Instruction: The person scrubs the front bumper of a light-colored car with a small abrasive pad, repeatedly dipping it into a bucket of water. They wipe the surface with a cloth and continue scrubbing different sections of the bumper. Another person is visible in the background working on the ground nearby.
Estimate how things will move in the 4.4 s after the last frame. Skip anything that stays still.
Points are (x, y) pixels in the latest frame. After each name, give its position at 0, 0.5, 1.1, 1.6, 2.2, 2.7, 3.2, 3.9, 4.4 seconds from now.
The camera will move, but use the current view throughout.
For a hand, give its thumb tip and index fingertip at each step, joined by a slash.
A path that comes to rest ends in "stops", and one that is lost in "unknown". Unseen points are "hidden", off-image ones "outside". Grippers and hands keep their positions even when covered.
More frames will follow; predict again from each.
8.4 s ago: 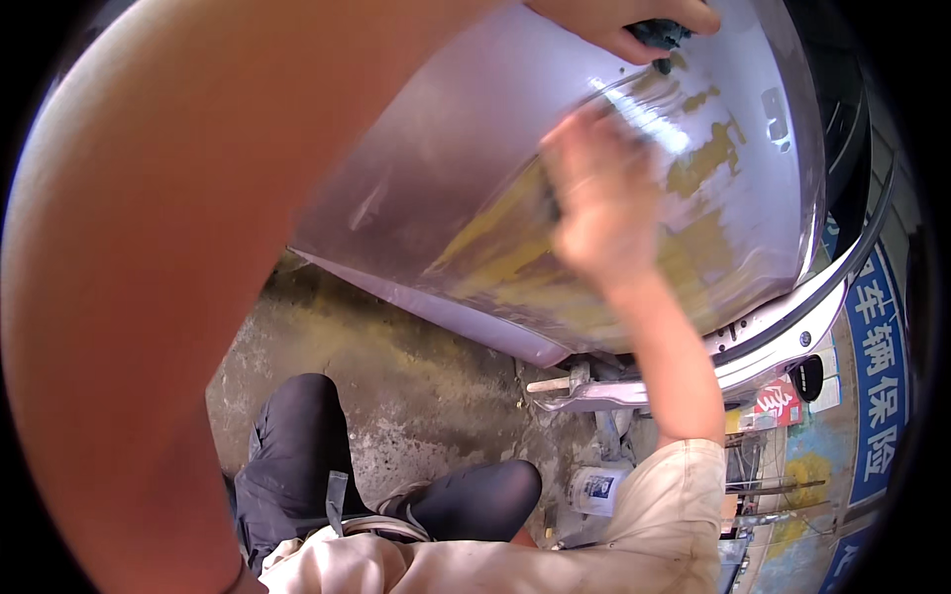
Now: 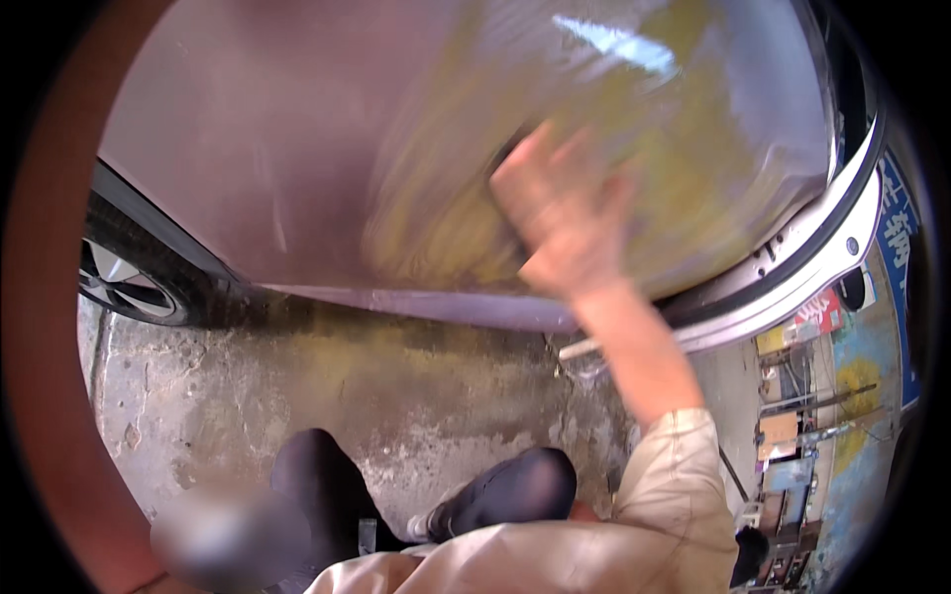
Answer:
black abrasive pad: (520, 181) (510, 211) (465, 341) (530, 348) (532, 355) (533, 355) (543, 362) (560, 386) (577, 399)
blue cloth: hidden hidden hidden (594, 75) (440, 178) (420, 242) (460, 5) (468, 269) (717, 169)
right hand: (511, 234)/(476, 196) (519, 247)/(485, 212) (455, 354)/(452, 309) (527, 366)/(534, 337) (530, 364)/(532, 337) (535, 367)/(534, 343) (546, 373)/(546, 349) (560, 399)/(562, 374) (574, 411)/(578, 387)

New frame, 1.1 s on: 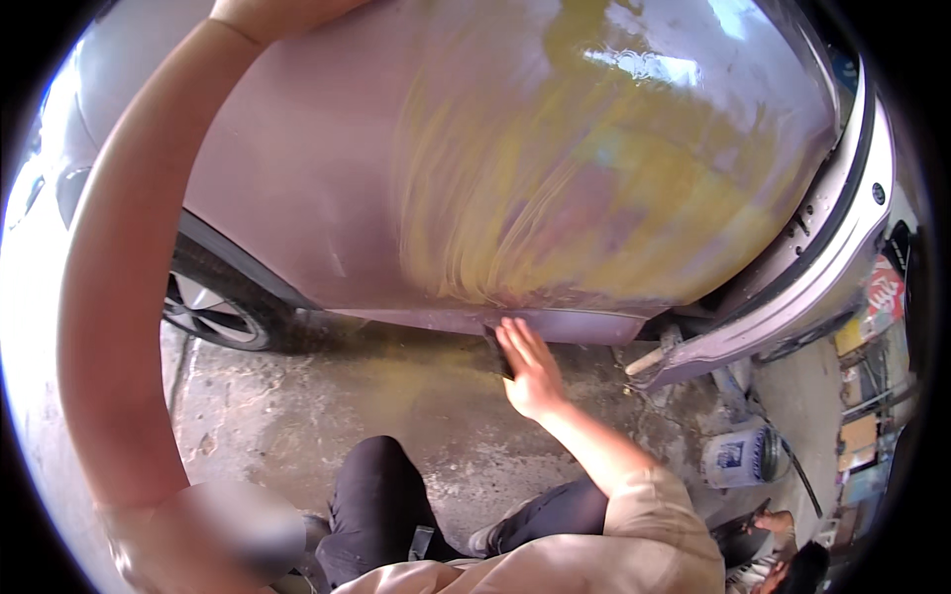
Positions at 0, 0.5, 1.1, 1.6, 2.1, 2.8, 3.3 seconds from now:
black abrasive pad: (499, 350) (563, 356) (567, 363) (569, 363) (580, 370) (596, 392) (613, 405)
blue cloth: hidden (537, 91) (442, 202) (444, 260) (425, 58) (496, 283) (705, 150)
left hand: outside (555, 108)/(564, 95) (460, 233)/(478, 227) (465, 283)/(481, 285) (417, 78)/(427, 50) (501, 308)/(515, 309) (713, 176)/(729, 166)
right hand: (491, 364)/(485, 321) (561, 373)/(566, 344) (565, 372)/(566, 345) (571, 375)/(570, 352) (582, 380)/(582, 357) (595, 405)/(598, 381) (609, 416)/(614, 392)

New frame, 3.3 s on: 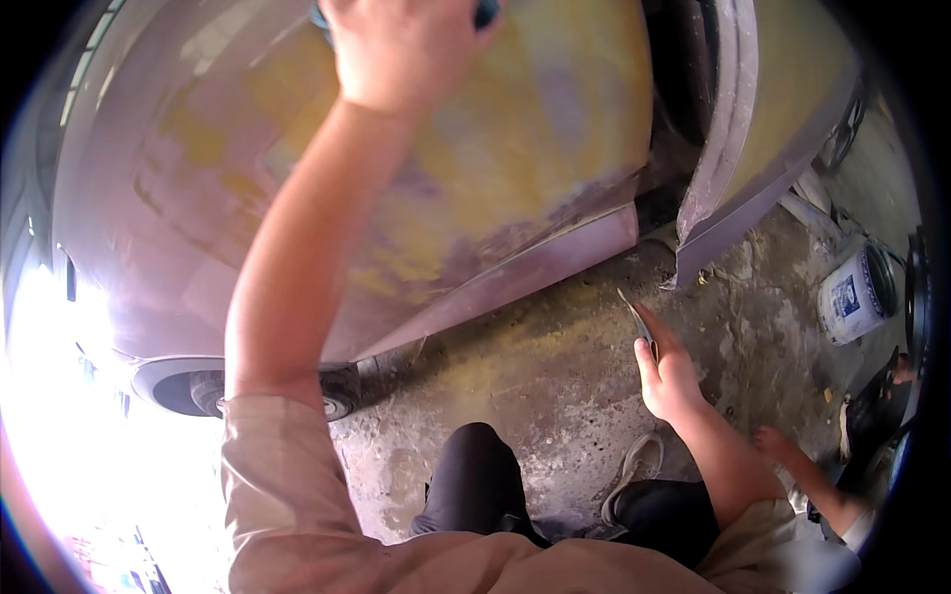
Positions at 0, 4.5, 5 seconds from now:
black abrasive pad: (640, 324) (565, 93) (613, 137)
blue cloth: (431, 15) hidden outside
right hand: (640, 340)/(638, 307) (533, 118)/(604, 95) (573, 121)/(628, 109)

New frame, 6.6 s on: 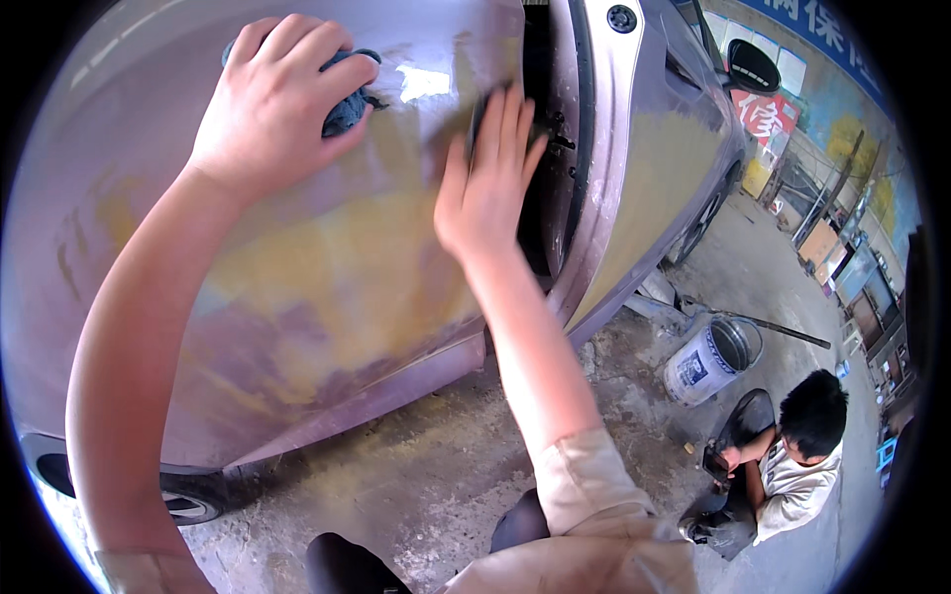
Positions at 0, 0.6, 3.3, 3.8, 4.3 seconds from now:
black abrasive pad: (486, 119) (483, 91) (320, 399) (305, 409) (314, 419)
left hand: (346, 94)/(357, 67) (358, 118)/(360, 65) unknown
right hand: (460, 138)/(509, 90) (462, 123)/(503, 70) (326, 388)/(305, 356) (320, 381)/(297, 379) (335, 403)/(337, 401)

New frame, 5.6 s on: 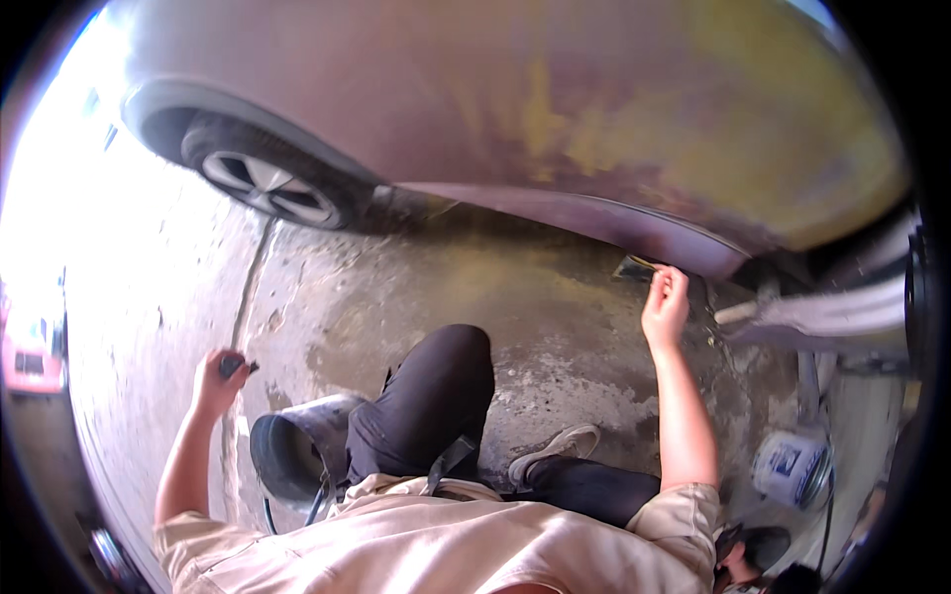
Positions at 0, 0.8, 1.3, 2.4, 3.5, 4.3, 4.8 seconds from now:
black abrasive pad: (636, 269) (607, 317) (578, 322) (556, 570) outside outside outside
blue cloth: (233, 367) hidden hidden hidden (527, 53) (479, 112) (460, 138)
left hand: (247, 369)/(242, 364) (356, 424)/(353, 417) (349, 372)/(350, 349) unknown
right hand: (658, 275)/(662, 271) (624, 321)/(628, 318) (597, 319)/(602, 317) (578, 578)/(577, 576) outside outside outside

